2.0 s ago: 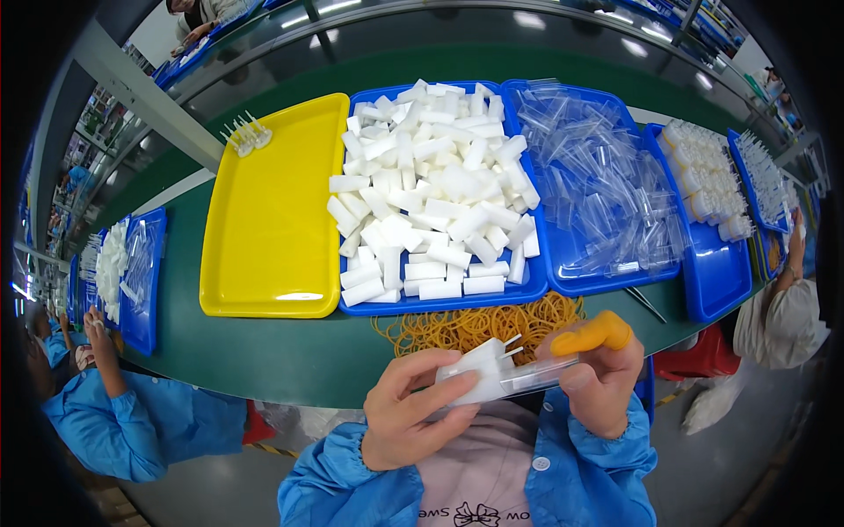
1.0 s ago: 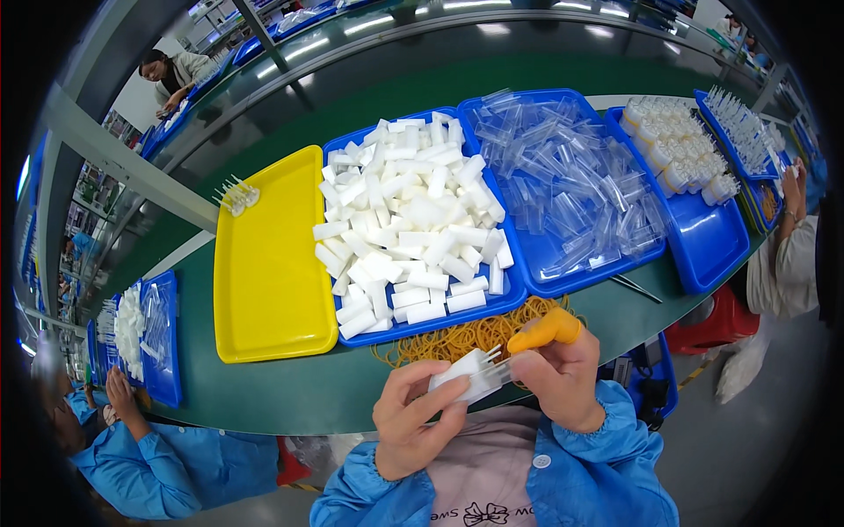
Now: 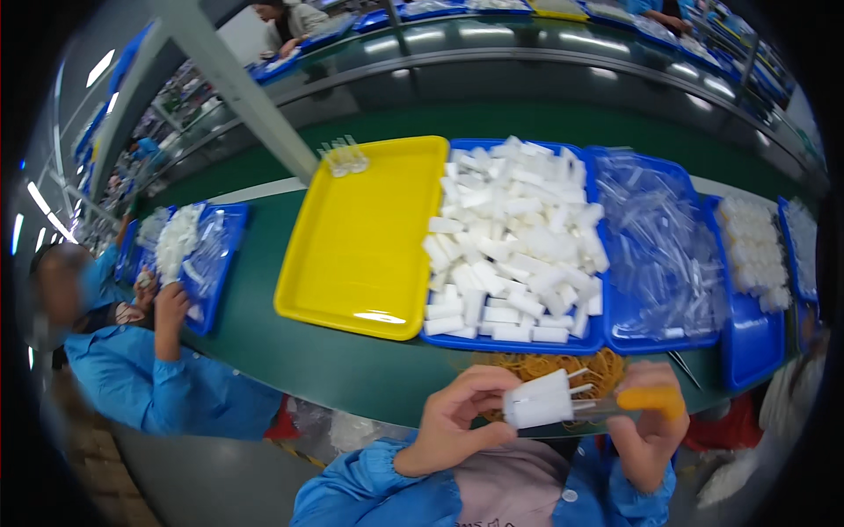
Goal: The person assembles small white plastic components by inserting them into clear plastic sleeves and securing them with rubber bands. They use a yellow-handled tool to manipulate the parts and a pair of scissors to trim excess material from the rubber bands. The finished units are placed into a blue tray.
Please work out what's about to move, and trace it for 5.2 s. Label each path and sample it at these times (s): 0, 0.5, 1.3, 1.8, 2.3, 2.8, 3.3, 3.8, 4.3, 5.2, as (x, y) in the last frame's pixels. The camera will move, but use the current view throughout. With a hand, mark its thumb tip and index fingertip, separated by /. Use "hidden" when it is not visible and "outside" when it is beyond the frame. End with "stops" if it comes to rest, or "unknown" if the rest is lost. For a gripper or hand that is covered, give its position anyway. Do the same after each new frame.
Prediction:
white pronged holder with foam pieces: (539, 401) (547, 402) (554, 406) (538, 390) (532, 384) (542, 395) (551, 399) (553, 399) (545, 396) (533, 393)
clear plastic sleeve: (593, 408) (608, 401) (564, 418) hidden hidden hidden hidden hidden hidden hidden
clear plastic sleeve: hidden hidden hidden hidden (663, 286) (605, 375) (597, 386) (582, 391) (585, 398) hidden
left hand: (515, 435)/(515, 385) (520, 433)/(523, 382) (526, 433)/(529, 388) (511, 419)/(516, 373) (505, 411)/(509, 367) (521, 426)/(514, 383) (530, 430)/(543, 393) (528, 424)/(536, 385) (519, 423)/(518, 383) (507, 420)/(505, 376)
right hand: (610, 417)/(624, 395) (619, 409)/(635, 384) (576, 430)/(592, 413) (630, 302)/(639, 265) (667, 284)/(662, 268) (618, 375)/(634, 346) (607, 386)/(621, 360) (600, 388)/(613, 367) (606, 393)/(619, 373) (598, 390)/(602, 362)

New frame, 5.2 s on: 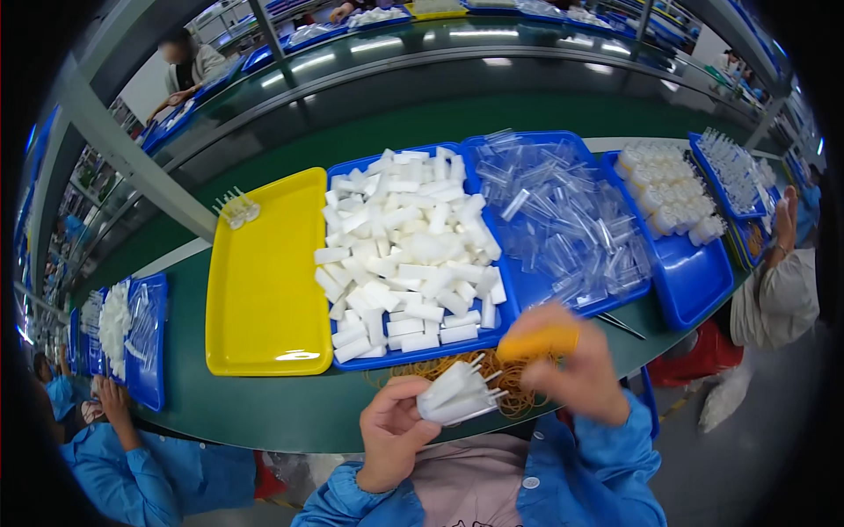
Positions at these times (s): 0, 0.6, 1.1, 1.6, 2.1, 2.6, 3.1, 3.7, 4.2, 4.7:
white pronged holder with foam pieces: (458, 394) (453, 390) (449, 389) (465, 386) (469, 390) (477, 392) (483, 397) (470, 383) (477, 398) (478, 388)
clear plastic sleeve: hidden hidden hidden (529, 349) (516, 361) (512, 368) (517, 381) (519, 370) (508, 391) (493, 397)
left hand: (440, 426)/(424, 385) (435, 419)/(420, 378) (429, 419)/(417, 377) (454, 420)/(432, 367) (466, 426)/(448, 382) (474, 428)/(464, 380) (479, 436)/(473, 397) (451, 416)/(438, 366) (465, 435)/(448, 389) (464, 423)/(448, 380)
right hand: (518, 379)/(513, 350) (550, 248)/(544, 233) (535, 266)/(531, 240) (551, 348)/(552, 311) (543, 353)/(534, 328) (537, 364)/(534, 336) (539, 376)/(536, 353) (536, 378)/(542, 344) (515, 403)/(522, 379) (520, 386)/(519, 359)

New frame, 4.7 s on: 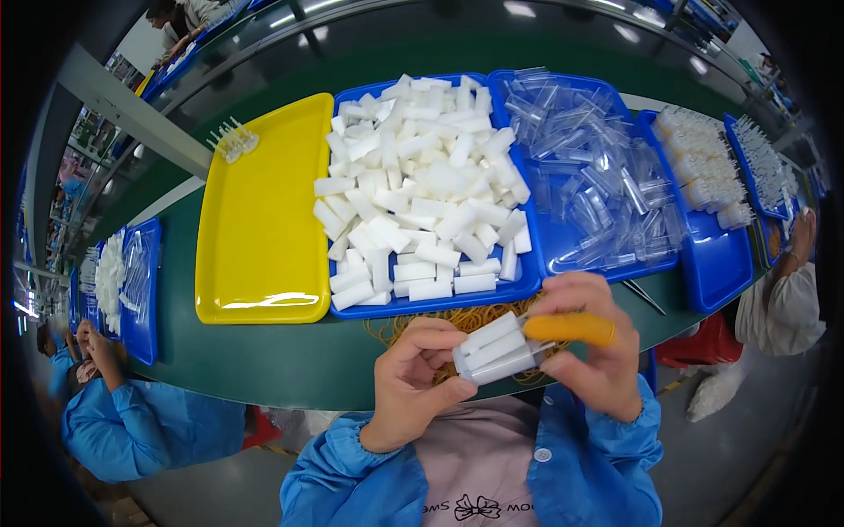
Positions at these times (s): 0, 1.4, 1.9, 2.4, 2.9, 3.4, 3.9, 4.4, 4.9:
white pronged holder with foam pieces: (494, 350) (491, 352) (495, 358) (489, 354) (473, 345) (485, 364) (501, 371) (479, 336) (479, 337)
clear plastic sleeve: hidden (562, 315) (552, 339) (548, 343) (530, 344) (516, 374) (510, 384) hidden hidden
left hand: (475, 390)/(460, 339) (473, 399)/(452, 348) (483, 406)/(476, 354) (480, 395)/(467, 344) (458, 384)/(447, 327) (464, 407)/(454, 346) (485, 415)/(475, 358) (458, 379)/(445, 319) (459, 380)/(447, 321)
right hand: (544, 354)/(547, 322) (589, 321)/(594, 260) (583, 340)/(581, 294) (581, 347)/(578, 309) (550, 351)/(560, 326) (540, 382)/(549, 350) (532, 393)/(543, 371) (604, 243)/(599, 220) (595, 236)/(597, 215)

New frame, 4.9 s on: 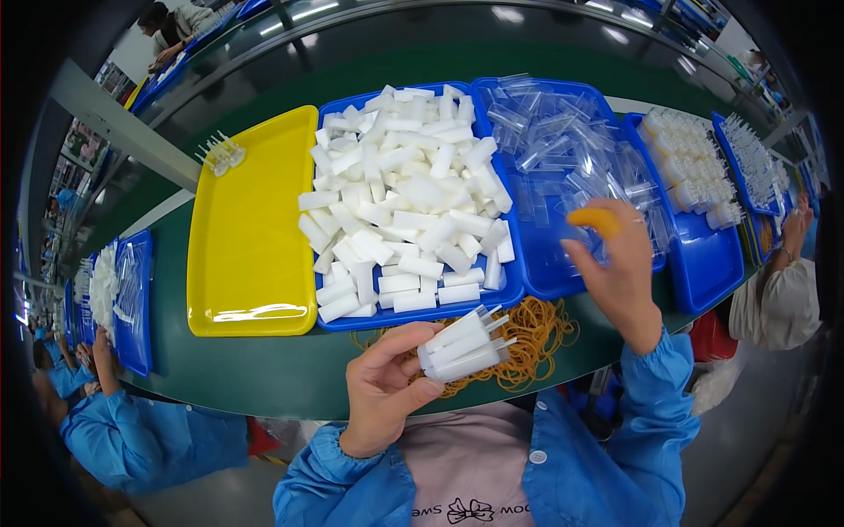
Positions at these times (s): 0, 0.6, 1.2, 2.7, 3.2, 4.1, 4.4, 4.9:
white pronged holder with foam pieces: (460, 348) (466, 355) (474, 356) (482, 379) (485, 409) (469, 409) (362, 364) (371, 368)
clear plastic sleeve: (580, 240) (536, 327) (527, 334) (542, 388) hidden hidden hidden hidden
left hand: (442, 390)/(429, 333) (460, 401)/(437, 353) (464, 395)/(470, 360) (471, 420)/(445, 343) (465, 405)/(510, 369) (462, 398)/(497, 355) (364, 378)/(407, 308) (377, 383)/(402, 325)
right hand: (577, 243)/(578, 222) (550, 332)/(554, 288) (546, 339)/(557, 296) (554, 401)/(576, 358) (507, 473)/(500, 337) (469, 441)/(446, 380) (589, 337)/(597, 299) (569, 324)/(577, 310)

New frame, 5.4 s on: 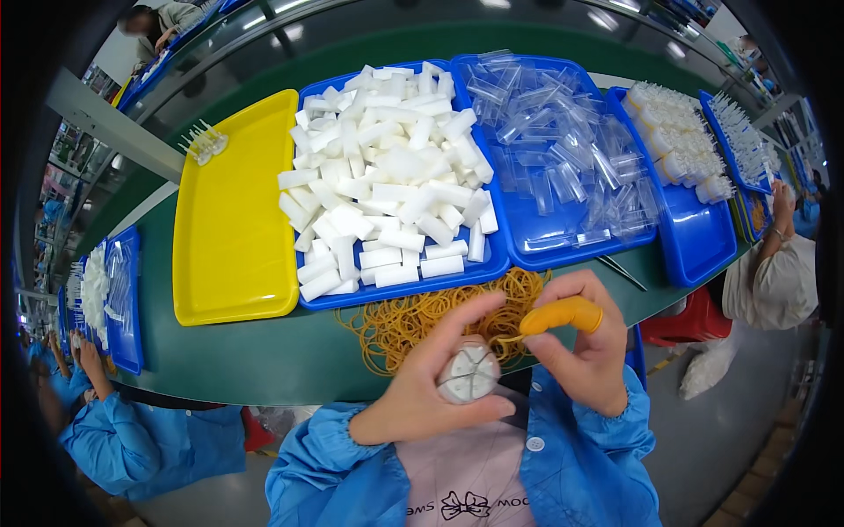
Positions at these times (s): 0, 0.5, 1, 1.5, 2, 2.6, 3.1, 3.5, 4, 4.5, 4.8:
white pronged holder with foam pieces: (468, 374) (499, 432) (380, 372) (464, 395) (390, 348) (369, 334) (420, 340) (443, 339) stops
yellow rubber band: (508, 340) (509, 393) (445, 391) (413, 364) (382, 337) (367, 329) (419, 349) (441, 354) stops
metal tweezers: (622, 273) (622, 273) (622, 273) (622, 273) (622, 273) (658, 316) (599, 285) (559, 246) (530, 246) (556, 238) (527, 244)
left hand: (514, 409)/(499, 305) (508, 454)/(525, 417) (400, 434)/(407, 354) (466, 381)/(458, 315) (325, 316)/(403, 272) (316, 310)/(387, 284) (396, 357)/(434, 299) (429, 360)/(458, 299) (461, 362)/(447, 288) (417, 347)/(441, 302) (415, 337)/(441, 288)
right hand: (529, 336)/(535, 324) (517, 389)/(508, 362) (507, 401)/(498, 374) (482, 433)/(466, 371) (615, 286)/(627, 272) (649, 324)/(625, 320) (554, 310)/(533, 300) (527, 270)/(504, 271) (499, 273)/(483, 281) (531, 257)/(508, 252) (503, 261)/(485, 263)

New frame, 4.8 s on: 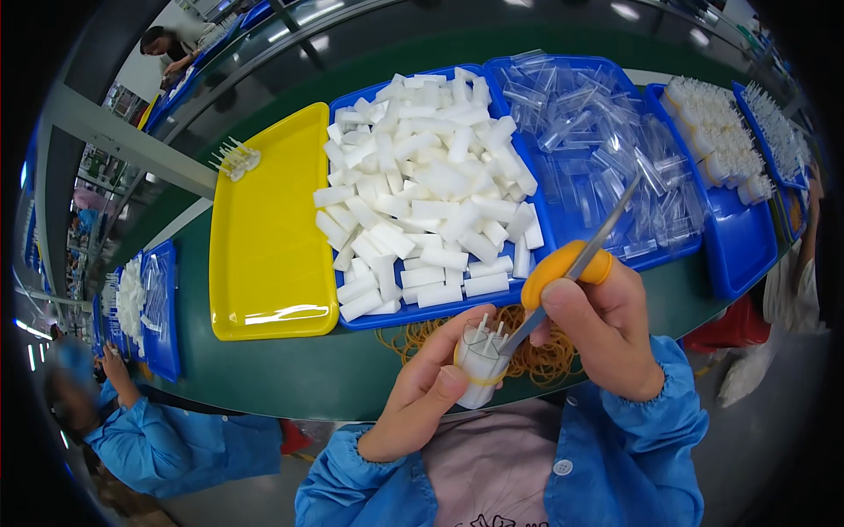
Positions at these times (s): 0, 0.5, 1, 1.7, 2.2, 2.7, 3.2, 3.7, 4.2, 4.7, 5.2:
white pronged holder with foam pieces: (480, 365) (475, 357) (469, 354) (473, 362) (454, 389) (475, 378) (473, 364) (486, 372) (511, 390) (520, 388) (512, 380)
yellow rubber band: (477, 378) (473, 373) (467, 371) (472, 374) (450, 397) (474, 386) (473, 371) (489, 367) (512, 380) (519, 380) (512, 378)
metal tweezers: (575, 269) (571, 257) (554, 261) (565, 252) (569, 285) (551, 271) (670, 289) (657, 292) stops
left hand: (457, 365)/(485, 309) (454, 363)/(471, 306) (449, 358)/(457, 304) (442, 354)/(491, 315) (425, 342)/(493, 352) (437, 354)/(497, 327) (439, 333)/(494, 312) (462, 352)/(504, 316) (484, 381)/(528, 343) (494, 401)/(534, 352) (497, 389)/(528, 339)
right hand: (550, 288)/(530, 288) (541, 279)/(521, 290) (521, 298)/(511, 295) (538, 278)/(519, 286) (525, 327)/(508, 320) (527, 300)/(510, 305) (647, 296)/(638, 278) (627, 344)/(647, 295) (518, 424)/(528, 348) (519, 428)/(532, 351) (510, 430)/(521, 345)

